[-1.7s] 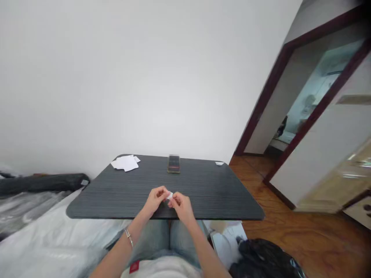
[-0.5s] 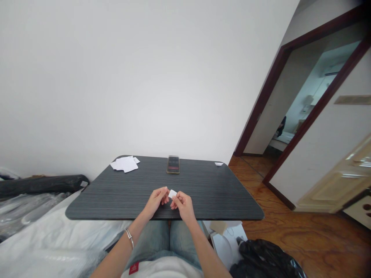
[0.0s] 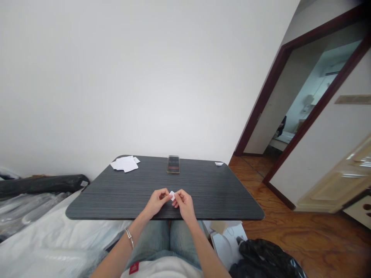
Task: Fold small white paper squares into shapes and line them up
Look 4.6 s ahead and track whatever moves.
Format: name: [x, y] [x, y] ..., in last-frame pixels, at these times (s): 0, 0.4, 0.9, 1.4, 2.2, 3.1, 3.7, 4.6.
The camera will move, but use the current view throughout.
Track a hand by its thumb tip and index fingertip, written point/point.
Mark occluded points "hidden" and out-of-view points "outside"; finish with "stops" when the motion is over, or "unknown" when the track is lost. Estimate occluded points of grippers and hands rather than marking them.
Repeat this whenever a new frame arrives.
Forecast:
left hand: [173, 195]/[169, 200] [173, 195]/[171, 201] [173, 194]/[173, 195] [173, 195]/[174, 196] [174, 197]/[171, 198] [170, 193]/[169, 194] stops
right hand: [175, 193]/[174, 198] [176, 193]/[175, 199] [174, 195]/[173, 196] [174, 195]/[174, 197] [173, 197]/[173, 199] [179, 193]/[177, 195] [182, 191]/[181, 192] [183, 190]/[182, 192]

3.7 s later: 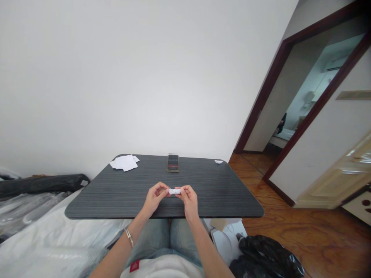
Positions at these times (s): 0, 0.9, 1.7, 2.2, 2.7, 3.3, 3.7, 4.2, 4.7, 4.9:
right hand: [182, 189]/[181, 191] [182, 188]/[181, 191] [175, 194]/[177, 193] [175, 196]/[177, 195] [175, 194]/[177, 193] [175, 192]/[177, 193] [180, 188]/[179, 190] [178, 191]/[175, 190] stops

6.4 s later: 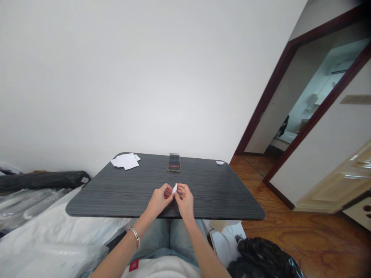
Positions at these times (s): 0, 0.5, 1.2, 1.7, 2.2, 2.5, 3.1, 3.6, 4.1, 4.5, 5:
left hand: [175, 195]/[174, 193] [174, 194]/[176, 189] [173, 194]/[176, 188] [173, 194]/[176, 188] [173, 193]/[177, 190] [173, 193]/[176, 191] [173, 194]/[176, 191] [173, 193]/[176, 191] [173, 193]/[175, 191] [171, 191]/[173, 189] [170, 189]/[172, 189]

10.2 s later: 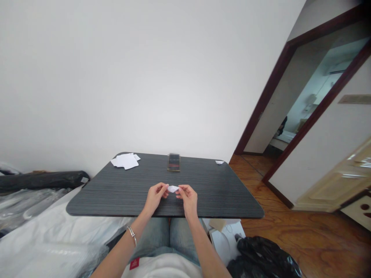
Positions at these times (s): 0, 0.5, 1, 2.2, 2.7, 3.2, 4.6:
folded white paper boat: [173, 189] [172, 190] [171, 191] [171, 191] [171, 191] [182, 186] [223, 165]
left hand: [169, 186]/[170, 191] [168, 185]/[170, 188] [164, 185]/[166, 185] [161, 188]/[166, 185] [164, 187]/[166, 187] [164, 188]/[167, 187] [168, 186]/[169, 187]
right hand: [180, 188]/[179, 187] [180, 188]/[179, 188] [181, 187]/[180, 187] [182, 191]/[178, 189] [179, 191]/[176, 192] [191, 186]/[187, 188] [228, 165]/[225, 165]

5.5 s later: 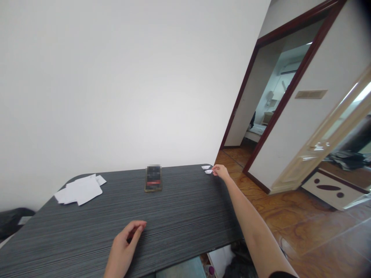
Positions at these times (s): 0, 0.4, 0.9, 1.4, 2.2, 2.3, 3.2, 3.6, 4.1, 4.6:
left hand: [144, 227]/[147, 226] [144, 227]/[147, 226] [143, 227]/[147, 225] [150, 235]/[149, 217] [143, 238]/[139, 216] [142, 238]/[139, 216] [95, 231]/[86, 214] [83, 210]/[80, 199] unknown
right hand: [216, 171]/[212, 170] [221, 170]/[217, 167] [217, 179]/[214, 177] [187, 205]/[189, 185] [163, 233]/[168, 212] stops

